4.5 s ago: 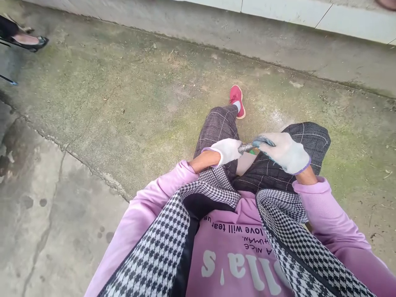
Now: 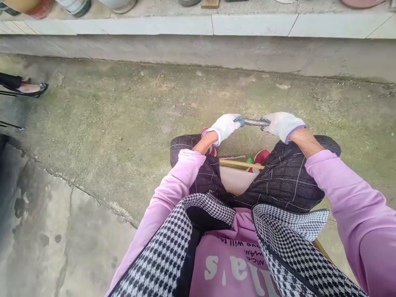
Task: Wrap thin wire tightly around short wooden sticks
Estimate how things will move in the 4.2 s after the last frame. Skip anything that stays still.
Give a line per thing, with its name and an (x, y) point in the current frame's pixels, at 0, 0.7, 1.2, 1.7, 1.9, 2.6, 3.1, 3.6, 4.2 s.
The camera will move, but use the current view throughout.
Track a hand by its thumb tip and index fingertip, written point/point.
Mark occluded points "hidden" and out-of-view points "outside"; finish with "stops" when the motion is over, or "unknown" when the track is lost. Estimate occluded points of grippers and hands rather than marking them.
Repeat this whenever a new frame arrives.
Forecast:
wire-wrapped wooden stick: (255, 122) (254, 105) (252, 94) (247, 113) (253, 100) (245, 76) (257, 112) (248, 78) (254, 86)
thin metal wire: hidden hidden hidden (242, 103) (242, 100) (244, 89) (249, 104) (252, 93) (246, 92)
left hand: (239, 125)/(241, 129) (248, 124)/(253, 126) (242, 102)/(246, 106) (233, 97)/(238, 100) (241, 93)/(245, 96) (238, 99)/(241, 105) (239, 99)/(242, 104) (247, 107)/(251, 111) (240, 103)/(244, 108)
right hand: (264, 130)/(263, 129) (252, 125)/(258, 119) (259, 103)/(255, 99) (257, 117)/(255, 116) (251, 111)/(255, 106) (239, 88)/(246, 87) (265, 119)/(264, 119) (247, 97)/(256, 93) (260, 97)/(255, 92)

